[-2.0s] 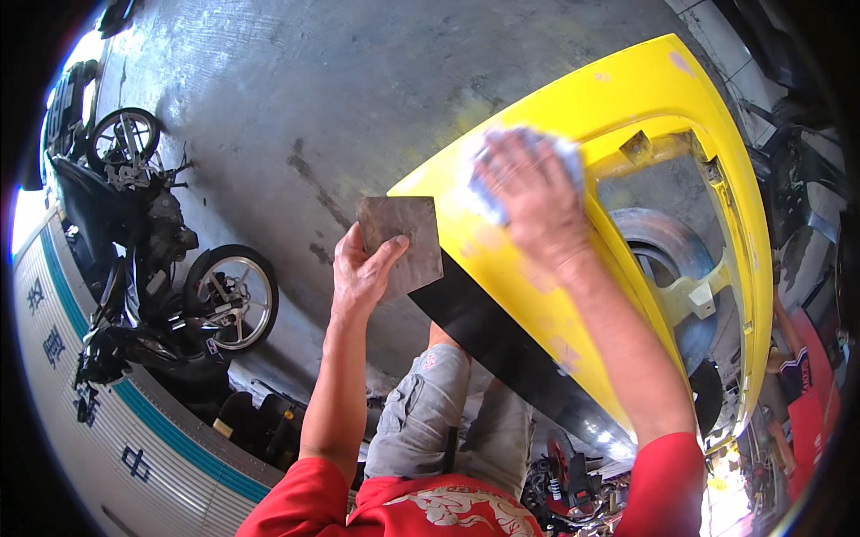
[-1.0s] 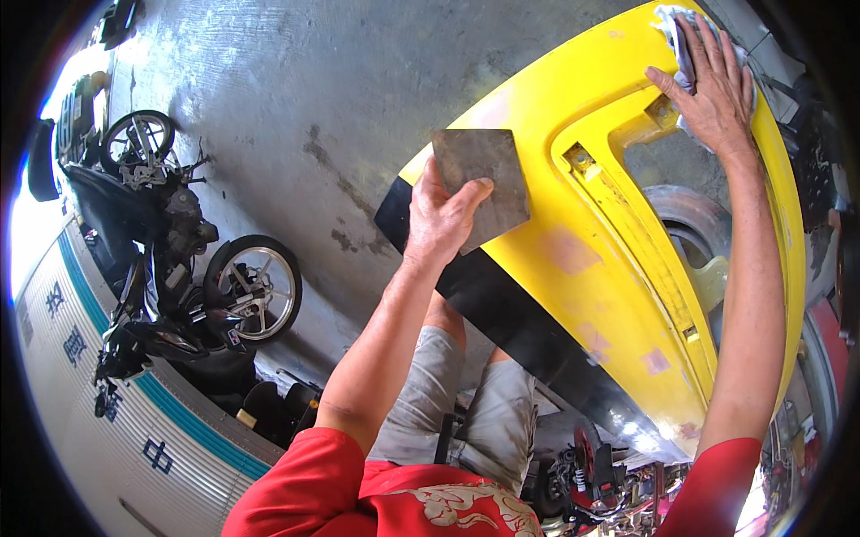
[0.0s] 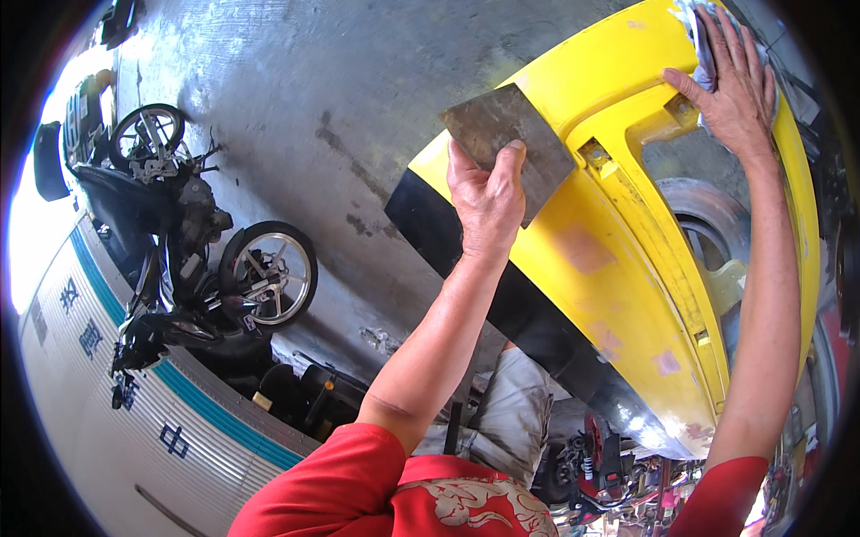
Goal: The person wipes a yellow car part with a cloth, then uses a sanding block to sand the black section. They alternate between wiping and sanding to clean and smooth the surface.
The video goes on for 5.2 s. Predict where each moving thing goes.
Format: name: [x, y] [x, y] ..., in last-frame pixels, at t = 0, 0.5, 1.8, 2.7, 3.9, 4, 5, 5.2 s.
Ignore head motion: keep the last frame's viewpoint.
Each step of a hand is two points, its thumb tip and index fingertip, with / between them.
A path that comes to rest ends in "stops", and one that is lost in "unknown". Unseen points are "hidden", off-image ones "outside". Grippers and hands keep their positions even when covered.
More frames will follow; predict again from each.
crumpled pale blue cloth: [715, 56] [717, 59] [723, 64] [745, 86] [763, 96] [714, 51] [487, 110] [690, 8]
flat gray-brown sanding block: [511, 148] [541, 108] [542, 81] [658, 26] [374, 145] [372, 146] [336, 175] [339, 188]
left hand: [517, 135]/[491, 108] [549, 95]/[521, 66] [550, 80]/[522, 47] [652, 33]/outside [378, 148]/[362, 125] [376, 148]/[360, 125] [340, 180]/[330, 164] [342, 193]/[335, 180]
right hand: [670, 82]/[715, 12] [668, 80]/[714, 12] [695, 53]/[702, 15] [743, 53]/[730, 32] [735, 75]/[764, 63] [684, 56]/[707, 26] [496, 122]/[477, 84] [660, 2]/outside

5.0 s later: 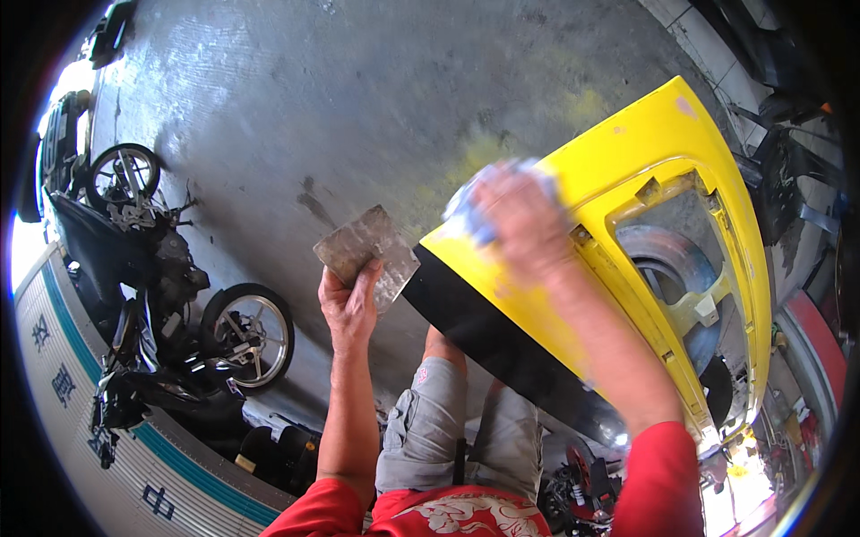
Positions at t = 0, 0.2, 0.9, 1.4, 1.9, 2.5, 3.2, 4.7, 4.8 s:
crumpled pale blue cloth: [494, 201] [657, 101] [653, 96] [656, 98] [677, 107] [705, 111] [708, 113] [645, 143] [636, 152]
flat gray-brown sanding block: [367, 256] [361, 266] [553, 165] [566, 151] [575, 158] [605, 135] [644, 90] [452, 223] [469, 211]
left hand: [371, 261]/[360, 246] [365, 270]/[356, 258] [544, 162]/[534, 145] [562, 141]/[550, 130] [573, 138]/[564, 128] [612, 116]/[595, 110] [638, 70]/[616, 61] [437, 222]/[436, 217] [464, 201]/[463, 195]
right hand: [502, 211]/[487, 179] [633, 98]/[642, 72] [642, 106]/[648, 71] [653, 108]/[655, 73] [673, 110]/[682, 84] [699, 115]/[708, 105] [700, 116]/[707, 102] [638, 162]/[652, 132] [625, 176]/[639, 144]

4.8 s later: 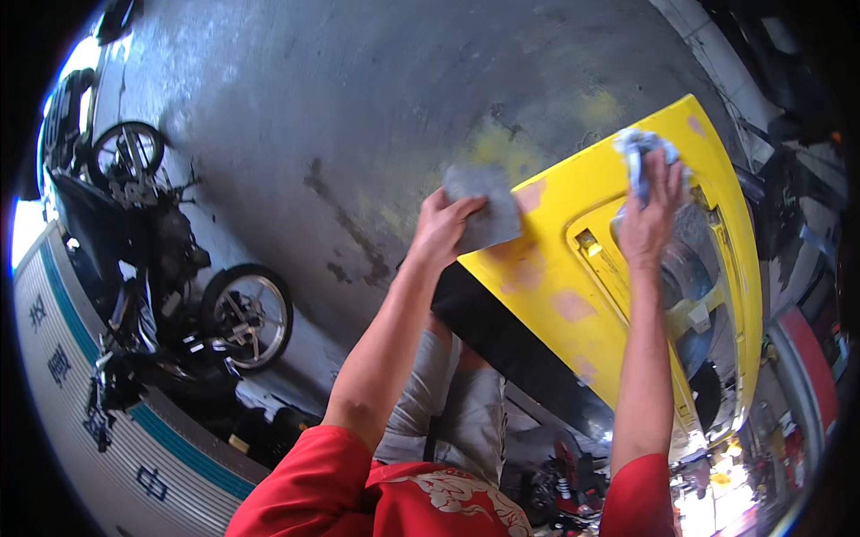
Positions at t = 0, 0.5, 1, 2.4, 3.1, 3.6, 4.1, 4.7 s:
crumpled pale blue cloth: [645, 164] [626, 217] [625, 211] [631, 222] [634, 217] [631, 217] [625, 217] [623, 220]
flat gray-brown sanding block: [481, 207] [587, 173] [577, 210] [580, 188] [554, 208] [649, 148] [542, 191] [607, 147]
left hand: [477, 197]/[476, 191] [568, 191]/[583, 164] [565, 205]/[574, 179] [561, 186]/[592, 176] [541, 196]/[576, 186] [643, 135]/[668, 135] [533, 192]/[573, 174] [580, 157]/[618, 150]
right hand: [633, 185]/[648, 156] [623, 225]/[634, 193] [622, 223]/[633, 193] [631, 229]/[642, 199] [634, 225]/[645, 197] [627, 226]/[636, 199] [621, 232]/[631, 203] [620, 232]/[630, 204]

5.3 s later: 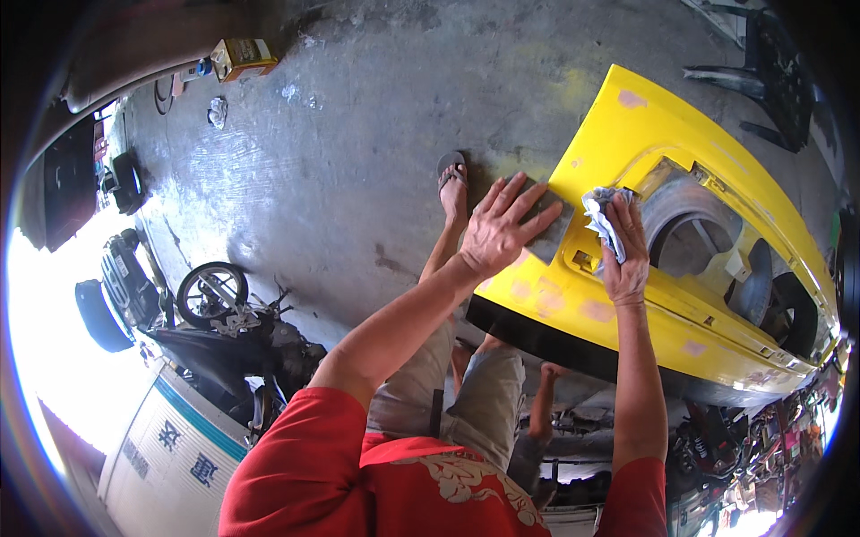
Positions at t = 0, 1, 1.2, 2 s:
crumpled pale blue cloth: [605, 222] [608, 222] [610, 223] [622, 223]
flat gray-brown sanding block: [542, 222] [524, 244] [595, 136] [601, 111]
left hand: [531, 217]/[565, 196] [517, 241]/[542, 217] [569, 146]/[596, 123] [574, 116]/[602, 93]
right hand: [608, 236]/[608, 205] [609, 237]/[611, 204] [610, 237]/[612, 206] [624, 229]/[628, 203]

